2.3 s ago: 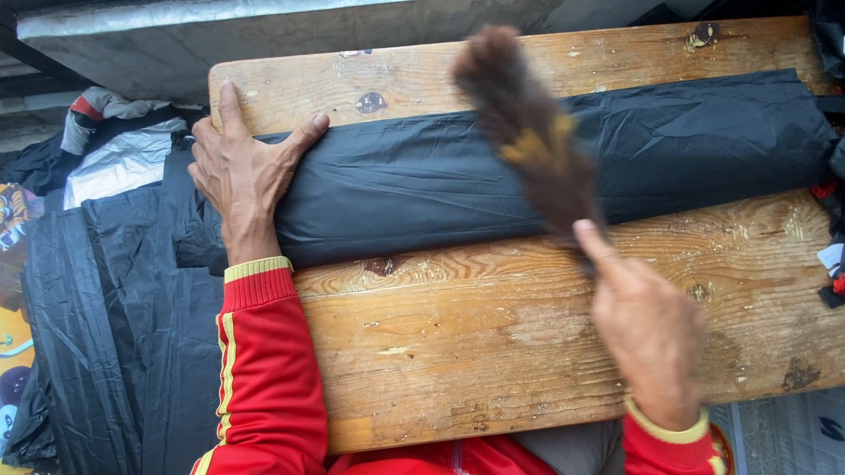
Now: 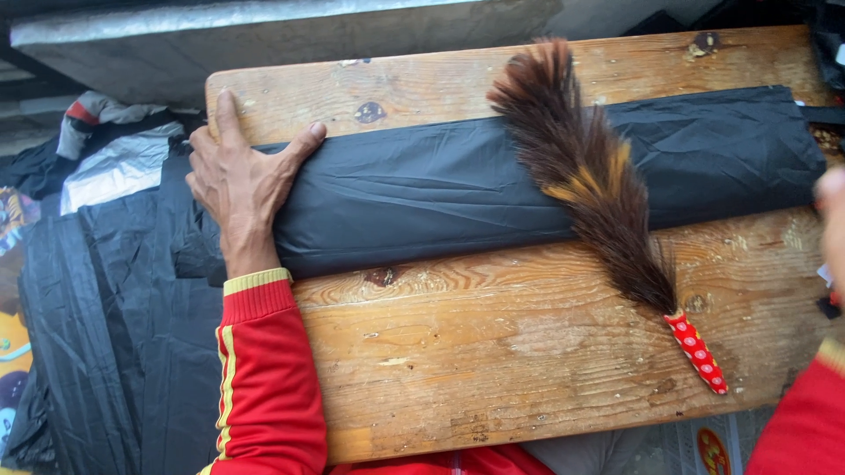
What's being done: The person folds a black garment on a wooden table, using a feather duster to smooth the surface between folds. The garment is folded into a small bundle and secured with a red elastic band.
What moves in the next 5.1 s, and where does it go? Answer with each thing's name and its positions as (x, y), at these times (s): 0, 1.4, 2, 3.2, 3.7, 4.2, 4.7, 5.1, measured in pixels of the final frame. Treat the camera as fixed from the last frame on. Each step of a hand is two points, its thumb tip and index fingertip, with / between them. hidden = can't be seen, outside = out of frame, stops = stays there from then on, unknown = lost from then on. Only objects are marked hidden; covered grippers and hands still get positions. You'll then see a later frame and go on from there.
black garment: (499, 182) (499, 182) (499, 182) (536, 199) stops
feather duster with red handle: (607, 211) (827, 166) (506, 185) (698, 167) (698, 167) (698, 167) (698, 167) (692, 181)
left hand: (321, 128)/(228, 93) (320, 131)/(225, 98) (321, 128)/(229, 94) (289, 124)/(231, 92) (300, 180)/(247, 115) (323, 216)/(293, 182) (781, 352)/(732, 288) (653, 334)/(652, 279)
right hand: (832, 176)/(820, 197) (835, 264)/(842, 223) (544, 298)/(542, 242) (722, 174)/(741, 121) (718, 172)/(740, 123) (723, 174)/(747, 125) (726, 168)/(746, 122) (721, 165)/(742, 128)

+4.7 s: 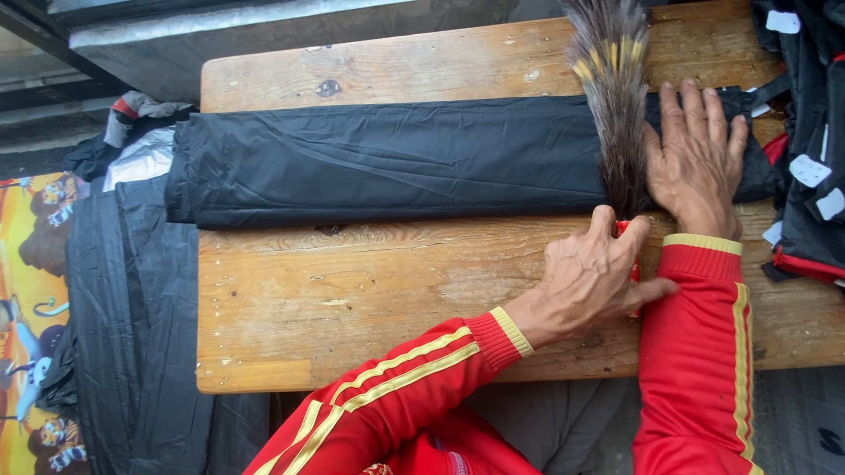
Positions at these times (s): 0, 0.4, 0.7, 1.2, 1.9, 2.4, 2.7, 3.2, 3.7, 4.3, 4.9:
black garment: (469, 158) (469, 158) (469, 158) (469, 158) (469, 158) (469, 158) (469, 158) (469, 158) (469, 158) (469, 174) (425, 129)
feather duster with red handle: (618, 125) (601, 136) (413, 152) (229, 170) (324, 133) (401, 175) (214, 180) (481, 330) (460, 329) (440, 322) (440, 322)
left hand: (677, 291)/(637, 234) (550, 270)/(553, 221) (369, 290)/(367, 242) (225, 294)/(219, 263) (302, 306)/(295, 258) (349, 295)/(357, 266) (220, 286)/(222, 266) (338, 371)/(361, 346) (343, 318)/(360, 271) (317, 170)/(341, 110) (271, 164)/(279, 171)
right hand: (646, 129)/(667, 86) (639, 125)/(668, 94) (633, 126)/(666, 86) (632, 126)/(664, 89) (634, 124)/(668, 86) (631, 129)/(667, 88) (633, 129)/(667, 88) (631, 130)/(668, 90) (629, 130)/(667, 86) (632, 147)/(639, 81) (646, 133)/(638, 147)

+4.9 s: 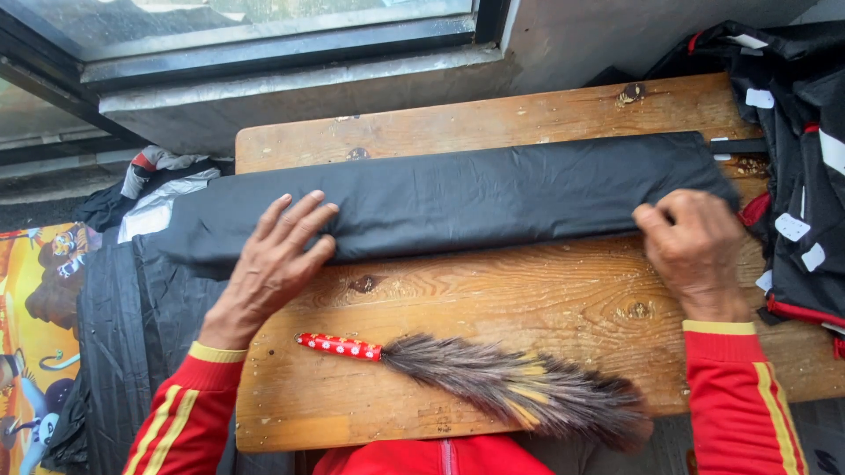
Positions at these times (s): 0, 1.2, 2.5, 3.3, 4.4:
black garment: (456, 201) (463, 219) (453, 214) (450, 222) (450, 222)
feather duster with red handle: (475, 372) (475, 372) (475, 372) (475, 372) (441, 245)
left hand: (320, 240)/(326, 245) (375, 265)/(338, 192) (289, 232)/(232, 197) (354, 258)/(332, 209) (375, 281)/(333, 208)
right hand: (651, 202)/(645, 214) (329, 228)/(360, 159) (601, 177)/(641, 145) (470, 363)/(475, 292) (424, 364)/(430, 312)

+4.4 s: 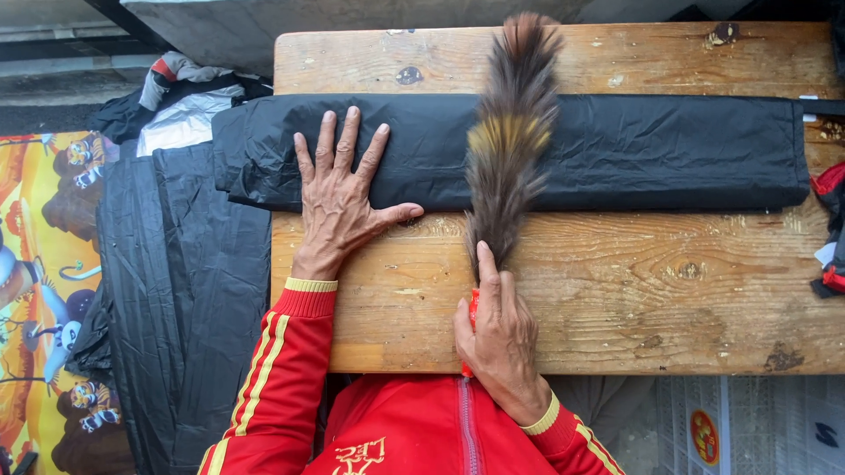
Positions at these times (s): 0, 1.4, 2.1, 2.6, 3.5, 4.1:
feather duster with red handle: (502, 178) (655, 159) (560, 160) (561, 170) (441, 166) (401, 144)
left hand: (424, 212)/(387, 126) (427, 209)/(394, 127) (425, 209)/(390, 127) (425, 210)/(387, 127) (248, 145)/(240, 136) (237, 141)/(244, 132)
right hand: (469, 300)/(484, 247) (673, 264)/(668, 219) (541, 265)/(557, 224) (591, 279)/(587, 228) (466, 264)/(464, 210) (432, 242)/(427, 188)

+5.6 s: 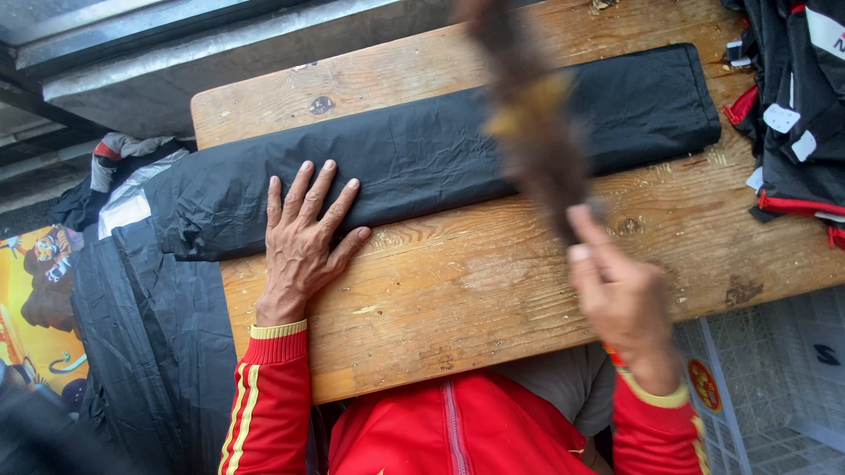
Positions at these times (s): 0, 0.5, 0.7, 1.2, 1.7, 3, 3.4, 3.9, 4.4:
feather duster with red handle: (544, 152) (633, 145) (717, 142) (422, 177) (672, 131) hidden (776, 242) stops
left hand: (368, 227)/(356, 183) (365, 227)/(356, 186) (364, 229)/(355, 187) (367, 227)/(363, 191) (366, 228)/(360, 190) (352, 215)/(311, 162) (357, 215)/(314, 163) (371, 224)/(331, 161) (377, 226)/(337, 159)
right hand: (579, 252)/(579, 210) (664, 226)/(657, 195) (729, 220)/(733, 184) (494, 254)/(469, 216) (701, 208)/(696, 177) unknown

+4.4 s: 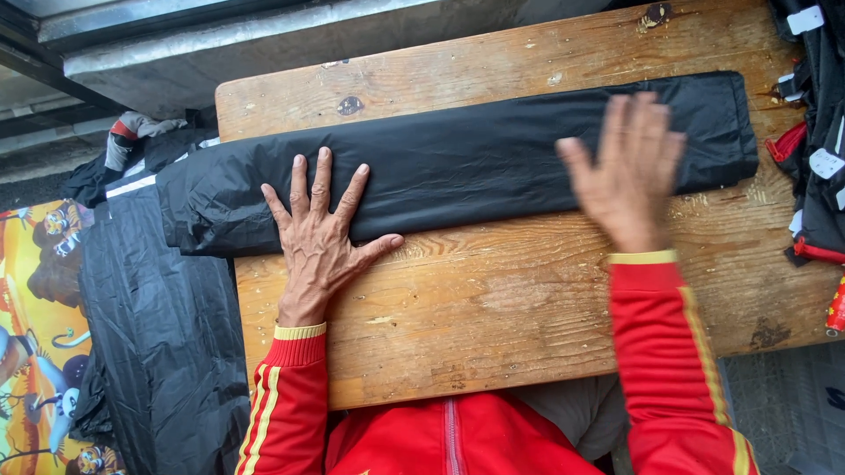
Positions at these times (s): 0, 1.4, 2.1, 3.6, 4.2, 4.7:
black garment: (465, 165) (451, 188) stops
feather duster with red handle: (837, 306) (837, 306) outside outside outside outside
left hand: (401, 239)/(365, 167) (452, 257)/(431, 197) (415, 257)/(432, 200) (421, 259)/(435, 224) (461, 273)/(444, 218) (460, 273)/(454, 219)
right hand: (560, 141)/(618, 95) (651, 173)/(728, 139) (837, 234)/outside (843, 259)/outside (785, 181)/(801, 176) (709, 180)/(723, 174)

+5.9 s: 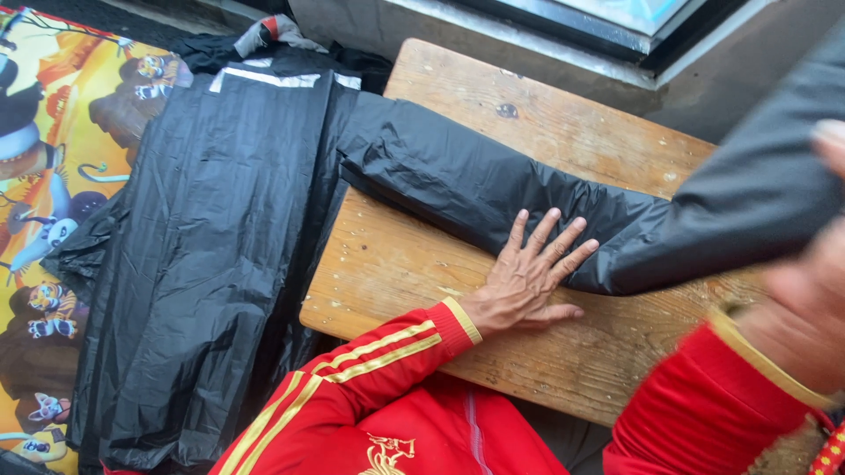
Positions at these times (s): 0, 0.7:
black garment: (607, 240) (486, 188)
left hand: (578, 316)/(594, 244) (540, 322)/(561, 265)
right hand: (763, 95)/(788, 57) (343, 175)/(350, 132)

